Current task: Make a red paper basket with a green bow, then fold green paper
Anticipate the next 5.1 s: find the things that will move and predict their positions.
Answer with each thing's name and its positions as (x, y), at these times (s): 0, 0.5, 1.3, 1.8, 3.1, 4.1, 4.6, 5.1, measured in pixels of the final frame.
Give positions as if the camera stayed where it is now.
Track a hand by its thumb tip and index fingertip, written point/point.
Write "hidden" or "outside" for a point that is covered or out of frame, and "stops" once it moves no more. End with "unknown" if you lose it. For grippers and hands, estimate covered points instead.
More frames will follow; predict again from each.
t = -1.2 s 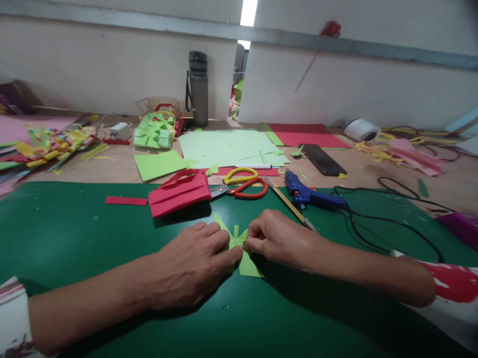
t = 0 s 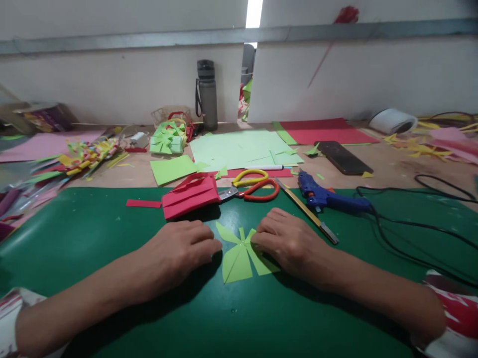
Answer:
left hand: (212, 249)/(219, 250) (226, 262)/(231, 263) (235, 245)/(231, 258) (244, 247)/(238, 255) (244, 250)/(241, 255) (235, 248)/(229, 253) stops
right hand: (261, 236)/(260, 249) (260, 235)/(258, 245) (258, 236)/(255, 244) (259, 236)/(258, 246) (257, 237)/(257, 248) (258, 236)/(255, 247) (258, 236)/(254, 248) (257, 243)/(242, 249)

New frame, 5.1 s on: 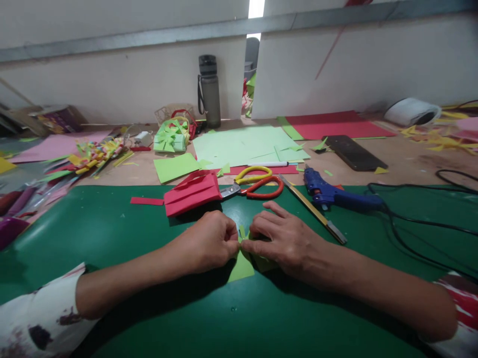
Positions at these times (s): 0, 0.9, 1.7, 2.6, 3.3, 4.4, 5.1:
left hand: (236, 246)/(230, 252) (222, 232)/(223, 233) (238, 234)/(238, 235) (243, 228)/(243, 238) (228, 237)/(234, 231) (237, 245)/(245, 242) (242, 238)/(248, 241)

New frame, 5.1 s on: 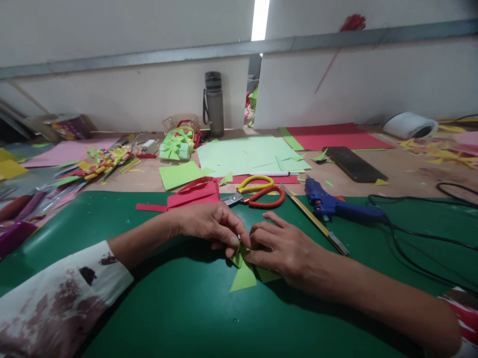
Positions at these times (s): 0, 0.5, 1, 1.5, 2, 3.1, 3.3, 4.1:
left hand: (245, 247)/(250, 250) (245, 248)/(240, 251) (245, 247)/(237, 245) (246, 243)/(243, 244) (247, 242)/(245, 242) (242, 248)/(235, 250) (240, 249)/(234, 251) (232, 249)/(237, 252)
right hand: (258, 253)/(248, 262) (257, 254)/(247, 262) (259, 252)/(249, 261) (258, 255)/(247, 260) (258, 254)/(246, 260) (259, 253)/(251, 260) (262, 245)/(256, 254) (262, 248)/(251, 256)

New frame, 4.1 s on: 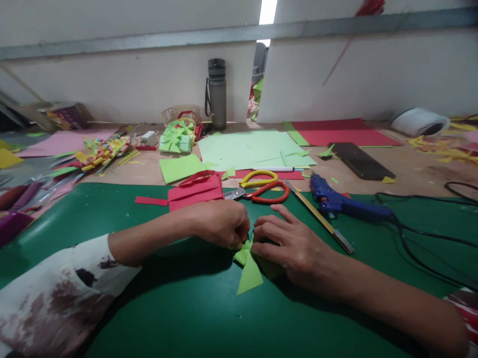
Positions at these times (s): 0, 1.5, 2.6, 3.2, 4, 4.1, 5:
left hand: (235, 245)/(240, 249) (231, 254)/(240, 253) (232, 253)/(231, 260) (230, 253)/(234, 262) (236, 257)/(239, 259) (235, 257)/(239, 260) (262, 341)/(247, 263)
right hand: (267, 245)/(254, 253) (261, 254)/(247, 254) (266, 247)/(249, 253) (268, 245)/(252, 250) (265, 252)/(249, 254) (264, 253)/(248, 253) (262, 256)/(248, 254)

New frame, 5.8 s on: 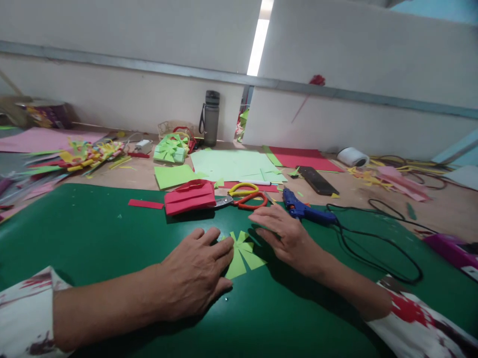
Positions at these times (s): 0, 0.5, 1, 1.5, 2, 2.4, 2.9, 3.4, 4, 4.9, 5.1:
blue hot glue gun: (302, 208) (298, 206) (316, 208) (293, 247) (281, 248) (280, 247) (286, 251) (286, 252) (274, 284) (281, 234) (282, 236)
right hand: (260, 225)/(249, 220) (311, 214)/(302, 199) (301, 218)/(310, 223) (292, 266)/(277, 243) (284, 270)/(269, 249) (285, 269)/(264, 238) (290, 273)/(271, 244) (289, 272)/(269, 243) (297, 268)/(266, 260) (279, 239)/(293, 257) (281, 240)/(294, 256)

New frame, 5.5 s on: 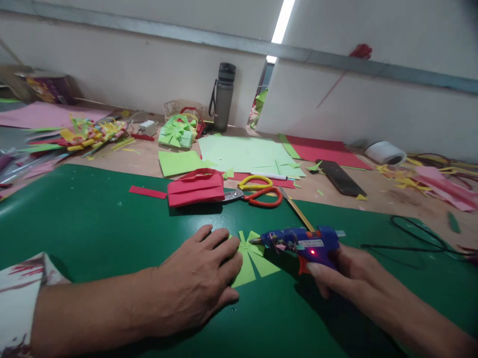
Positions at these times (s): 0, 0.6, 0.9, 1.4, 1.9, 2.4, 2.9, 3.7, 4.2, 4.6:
blue hot glue gun: (306, 248) (306, 295) (325, 210) (315, 202) (323, 207) stops
right hand: (302, 260)/(314, 278) (350, 294)/(303, 269) (355, 214)/(335, 200) (348, 209)/(331, 200) (248, 230)/(242, 238) (248, 234)/(244, 239) (248, 238)/(245, 243) (253, 239)/(246, 245) (256, 242)/(247, 247) (257, 240)/(250, 246)

